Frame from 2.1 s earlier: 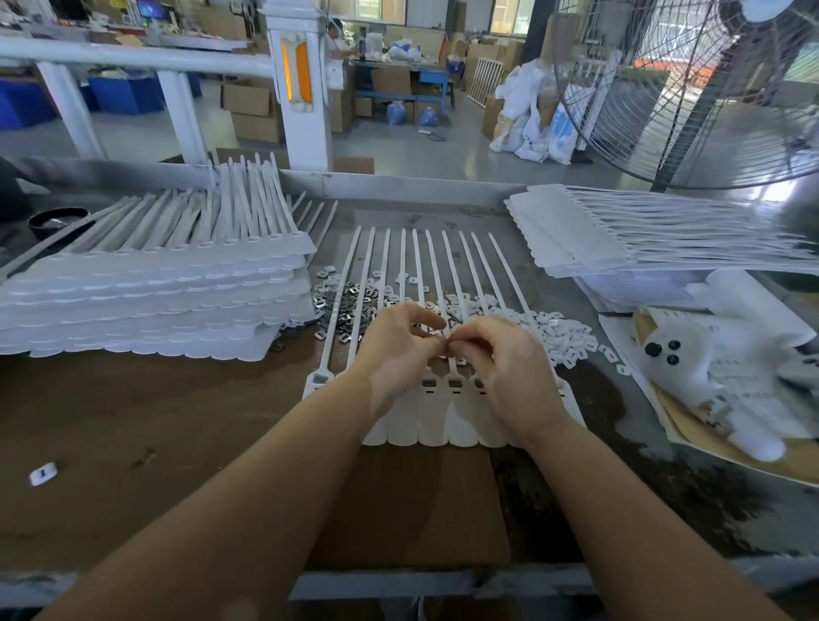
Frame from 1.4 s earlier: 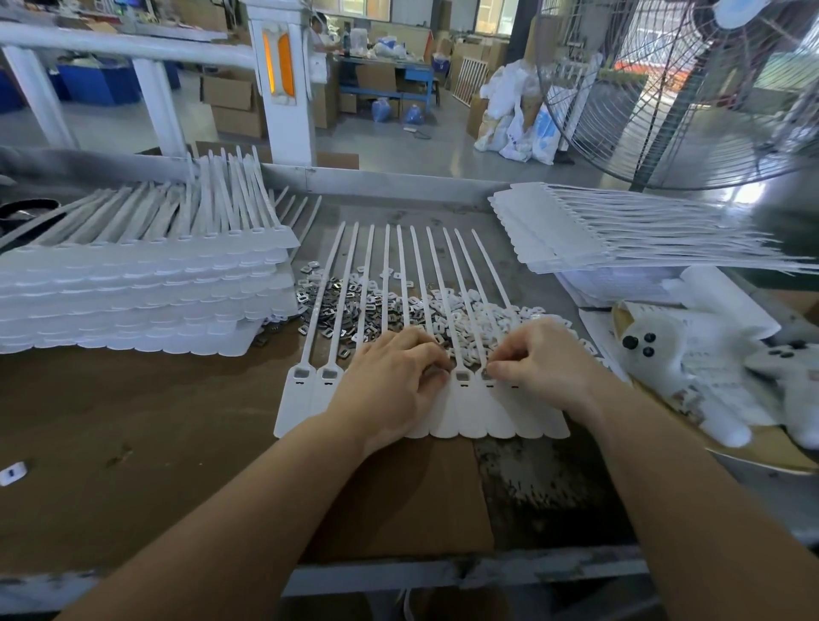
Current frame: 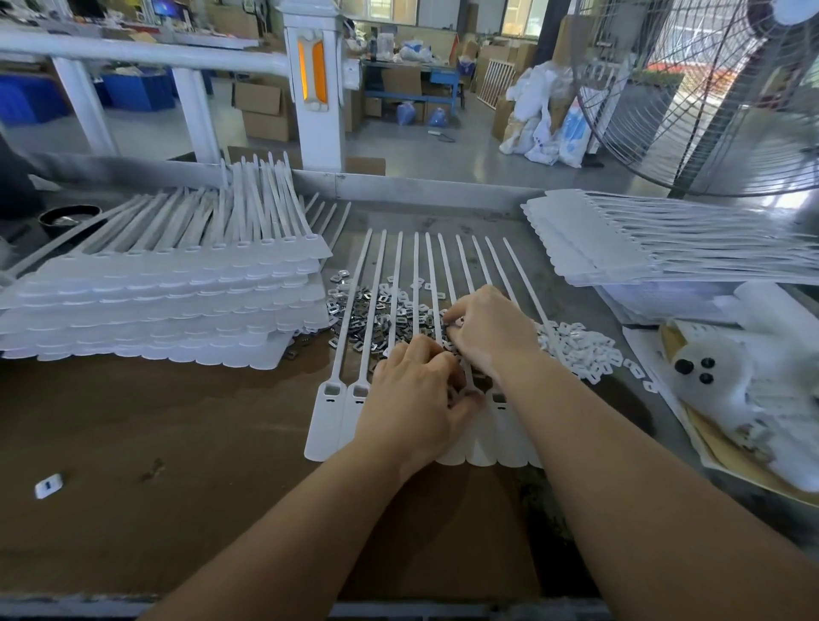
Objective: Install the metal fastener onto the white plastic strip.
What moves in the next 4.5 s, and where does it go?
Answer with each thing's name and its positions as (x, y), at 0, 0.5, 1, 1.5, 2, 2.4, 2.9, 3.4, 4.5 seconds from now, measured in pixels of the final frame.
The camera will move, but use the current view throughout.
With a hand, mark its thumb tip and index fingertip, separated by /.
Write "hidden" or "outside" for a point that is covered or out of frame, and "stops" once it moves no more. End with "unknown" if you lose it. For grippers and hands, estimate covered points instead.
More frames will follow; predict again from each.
small metal fastener: hidden (449, 326) (496, 341) (462, 366) (491, 372) (558, 382) (573, 394) (575, 395) hidden
left hand: (485, 383)/(465, 372) (486, 383)/(464, 371) (488, 387)/(465, 373) (460, 374)/(466, 374) (479, 386)/(475, 380) (479, 383)/(476, 380) (479, 384)/(476, 379) (480, 383)/(476, 377) (477, 376)/(462, 369)
right hand: (456, 321)/(440, 316) (460, 320)/(449, 323) (508, 344)/(491, 337) (469, 372)/(458, 362) (489, 376)/(484, 367) (558, 385)/(554, 382) (567, 394)/(567, 391) (566, 388)/(571, 385) (457, 334)/(442, 330)

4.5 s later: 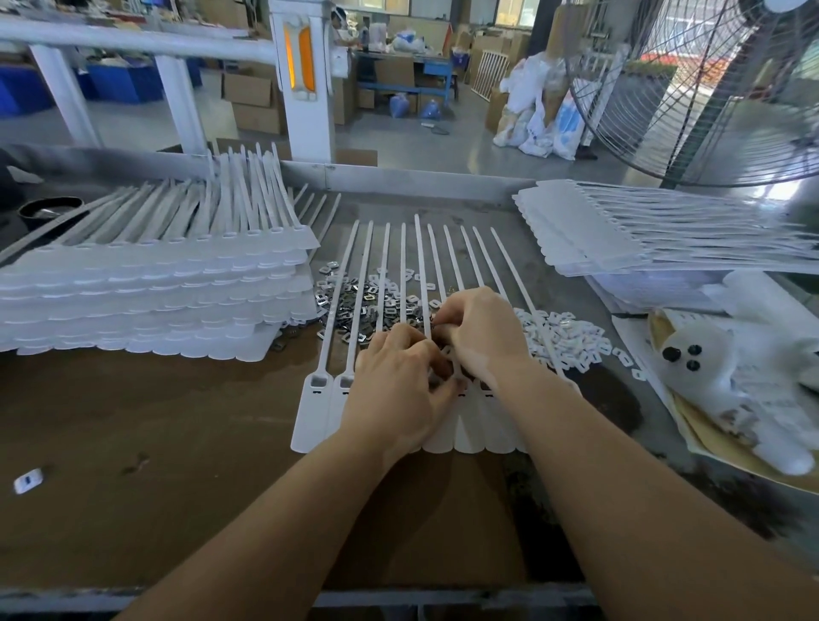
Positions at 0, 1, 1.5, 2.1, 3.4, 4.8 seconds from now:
small metal fastener: hidden hidden hidden hidden (435, 326) (534, 372)
right hand: (447, 324)/(431, 321) (455, 313)/(442, 318) (452, 327)/(443, 324) (490, 327)/(488, 320) (442, 319)/(432, 315) (535, 369)/(531, 377)

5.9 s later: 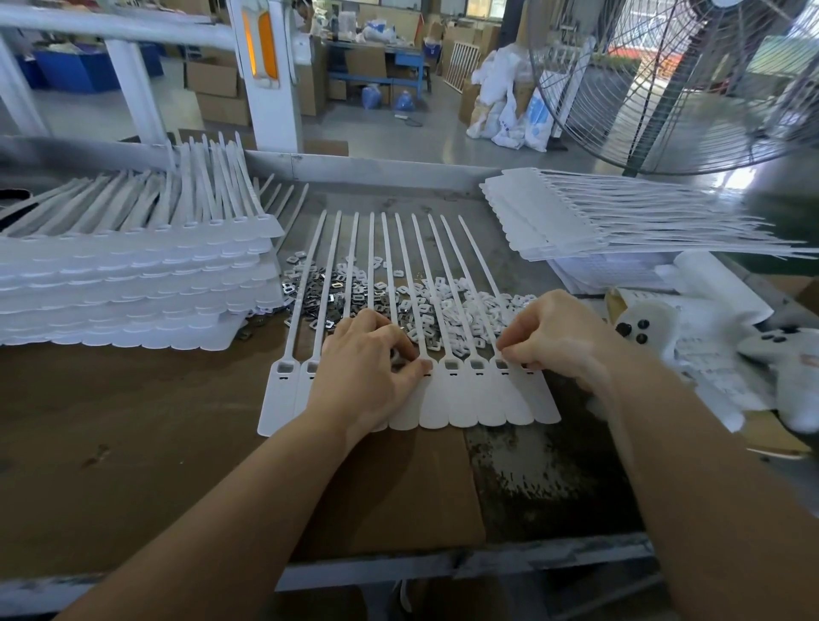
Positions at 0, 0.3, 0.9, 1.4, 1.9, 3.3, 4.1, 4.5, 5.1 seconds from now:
small white plastic cap: hidden hidden hidden (387, 287) (291, 357) hidden hidden hidden hidden
left hand: (433, 353)/(415, 347) (436, 348)/(420, 342) (402, 288)/(406, 282) (388, 286)/(388, 283) (296, 351)/(300, 348) (393, 331)/(398, 332) (414, 321)/(413, 326) (412, 330)/(417, 336) (363, 316)/(363, 310)
right hand: (505, 352)/(495, 348) (447, 322)/(433, 322) (446, 311)/(438, 312) stops

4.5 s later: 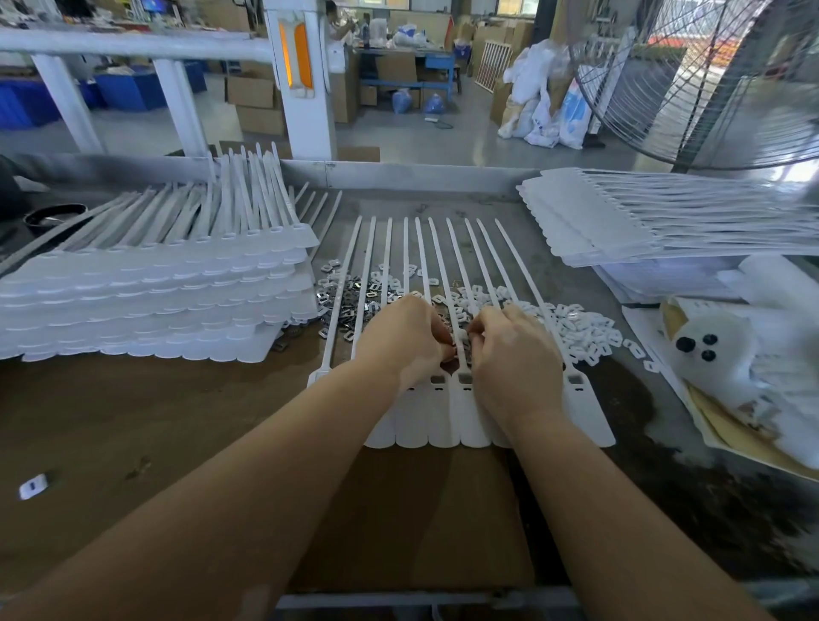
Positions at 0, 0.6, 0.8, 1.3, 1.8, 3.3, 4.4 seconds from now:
small white plastic cap: hidden (396, 321) (367, 330) (365, 359) (364, 369) (355, 375) hidden
left hand: (450, 342)/(455, 348) (400, 328)/(400, 322) (372, 336)/(369, 318) (355, 363)/(371, 361) (356, 365)/(388, 363) (363, 379)/(364, 362) (399, 351)/(400, 350)

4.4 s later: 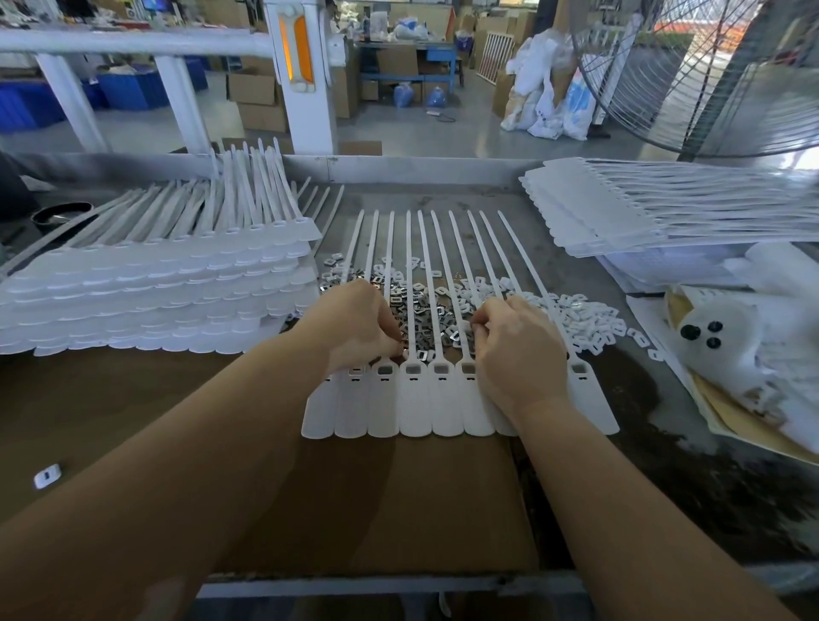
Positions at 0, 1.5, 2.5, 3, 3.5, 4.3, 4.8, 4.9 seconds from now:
small white plastic cap: (403, 351) (386, 366) (387, 365) (384, 368) hidden hidden hidden hidden
small white plastic cap: hidden hidden hidden hidden hidden (431, 332) (449, 323) (440, 321)
left hand: (403, 343)/(403, 342) (391, 358)/(410, 363) (391, 366)/(398, 357) (392, 340)/(399, 341) (432, 348)/(434, 344) (431, 326)/(436, 321) (447, 322)/(453, 320) (438, 320)/(443, 318)
right hand: (487, 313)/(481, 317) (484, 316)/(480, 316) (486, 316)/(480, 317) (487, 315)/(481, 317) (483, 316)/(478, 315) (471, 318)/(473, 319) (455, 326)/(455, 325) (458, 324)/(456, 322)

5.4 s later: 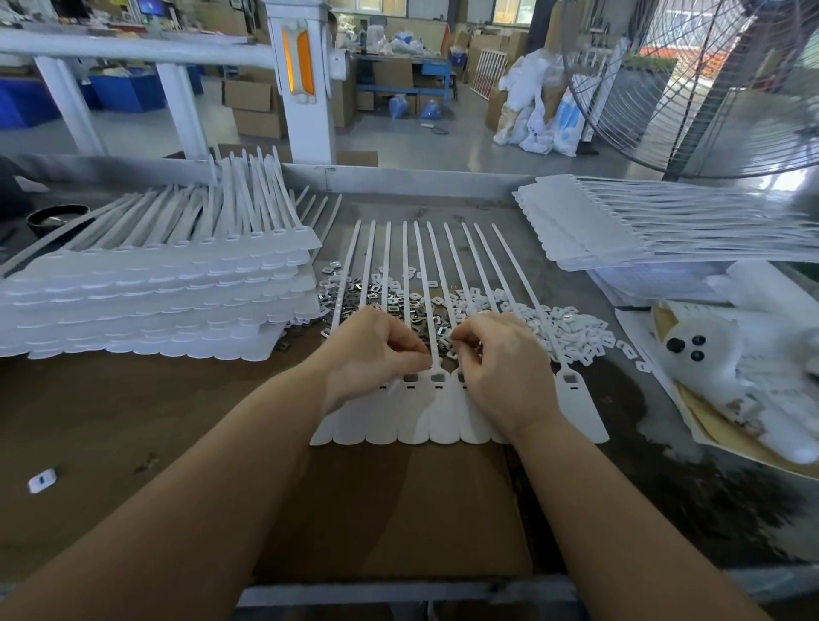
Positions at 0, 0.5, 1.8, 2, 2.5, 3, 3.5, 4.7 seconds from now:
small white plastic cap: (429, 362) (444, 371) (439, 374) (440, 374) hidden hidden hidden hidden
small white plastic cap: hidden hidden hidden hidden hidden (457, 322) (467, 348) (463, 374)
left hand: (435, 360)/(438, 361) (446, 371)/(450, 371) (446, 378)/(447, 367) (446, 378)/(451, 366) (436, 350)/(441, 359) (440, 347)/(440, 352) (434, 349)/(442, 355) (433, 347)/(442, 354)
right hand: (462, 340)/(456, 340) (465, 336)/(459, 338) (471, 330)/(465, 328) (472, 330)/(464, 327) (481, 326)/(473, 319) (467, 317)/(454, 310) (468, 343)/(460, 340) (467, 375)/(463, 369)

